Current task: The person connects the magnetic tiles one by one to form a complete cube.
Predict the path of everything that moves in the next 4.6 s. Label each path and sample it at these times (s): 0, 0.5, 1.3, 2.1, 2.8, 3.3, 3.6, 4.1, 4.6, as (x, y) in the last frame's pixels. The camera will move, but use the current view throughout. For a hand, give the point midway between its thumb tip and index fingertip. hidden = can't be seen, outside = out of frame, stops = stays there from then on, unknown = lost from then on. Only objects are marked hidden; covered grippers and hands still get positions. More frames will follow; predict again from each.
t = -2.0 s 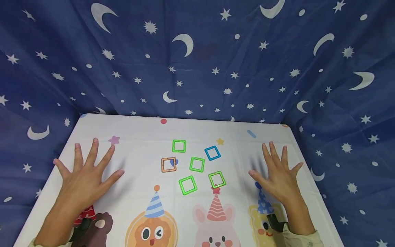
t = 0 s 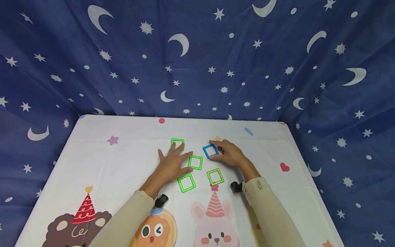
blue square magnetic tile: (210, 151) (211, 152) (212, 152) (215, 153) (209, 151) (205, 153) (205, 154) (203, 154) (201, 155)
left hand: (192, 161) (190, 162) (191, 163) (184, 163) stops
right hand: (209, 150) (210, 152) (210, 153) (214, 154) (214, 153) (209, 155) (209, 156) (207, 157) (205, 159)

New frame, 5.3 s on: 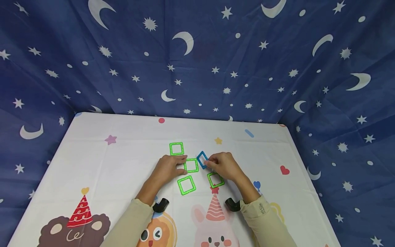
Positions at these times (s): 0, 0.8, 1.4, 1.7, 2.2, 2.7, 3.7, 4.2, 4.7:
right hand: (205, 165) (203, 167) (203, 168) (202, 163) (200, 160) (200, 160) stops

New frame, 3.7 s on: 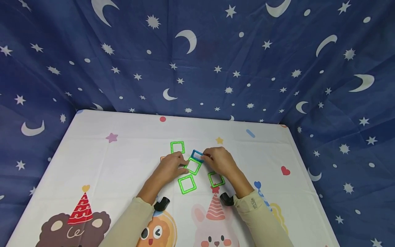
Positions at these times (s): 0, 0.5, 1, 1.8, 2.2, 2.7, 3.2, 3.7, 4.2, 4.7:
green square tile with orange back: (217, 179) (217, 179) (217, 179) (217, 179) (217, 179) (217, 179) (217, 179) (217, 179) (217, 178) (215, 170)
left hand: (189, 167) (189, 167) (189, 167) (187, 155) stops
right hand: (201, 157) (200, 156) (200, 156) (196, 156) (197, 156) (205, 158) (213, 168) (216, 174) (218, 171) (217, 165)

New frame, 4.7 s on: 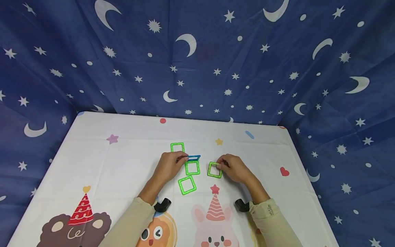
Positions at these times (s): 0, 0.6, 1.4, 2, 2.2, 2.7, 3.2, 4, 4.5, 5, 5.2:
blue square magnetic tile: (193, 158) (195, 158) (194, 158) (196, 158) (195, 158) (196, 158) (194, 160) (192, 164) stops
green square tile with orange back: (215, 170) (208, 162) (205, 159) (205, 159) (204, 159) (204, 159) (202, 157) (199, 158) (196, 156) stops
right hand: (217, 166) (211, 160) (208, 159) (206, 160) (206, 160) (206, 159) (204, 158) (203, 157) (201, 154) (204, 173) (200, 179)

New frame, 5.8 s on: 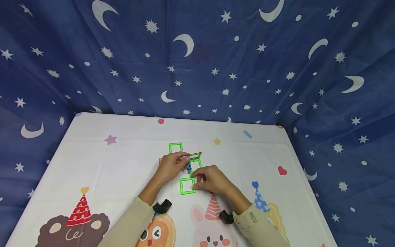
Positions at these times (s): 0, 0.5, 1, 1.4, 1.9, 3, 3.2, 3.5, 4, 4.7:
green square magnetic tile: (188, 186) (193, 191) (200, 186) (209, 174) (209, 160) (203, 162) stops
right hand: (191, 182) (197, 184) (207, 183) (213, 172) (214, 160) (206, 163) stops

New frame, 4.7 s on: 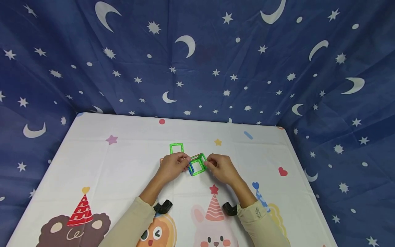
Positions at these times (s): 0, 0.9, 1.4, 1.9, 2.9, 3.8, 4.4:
blue square magnetic tile: (191, 169) (191, 169) (191, 169) (194, 174) (196, 178) stops
green square tile with orange back: (196, 157) (195, 156) (195, 157) (192, 163) (187, 172) stops
green square magnetic tile: (203, 162) (203, 161) (203, 161) (201, 161) (195, 163) stops
right hand: (204, 164) (205, 164) (205, 164) (203, 162) (199, 161) (197, 149) (179, 146)

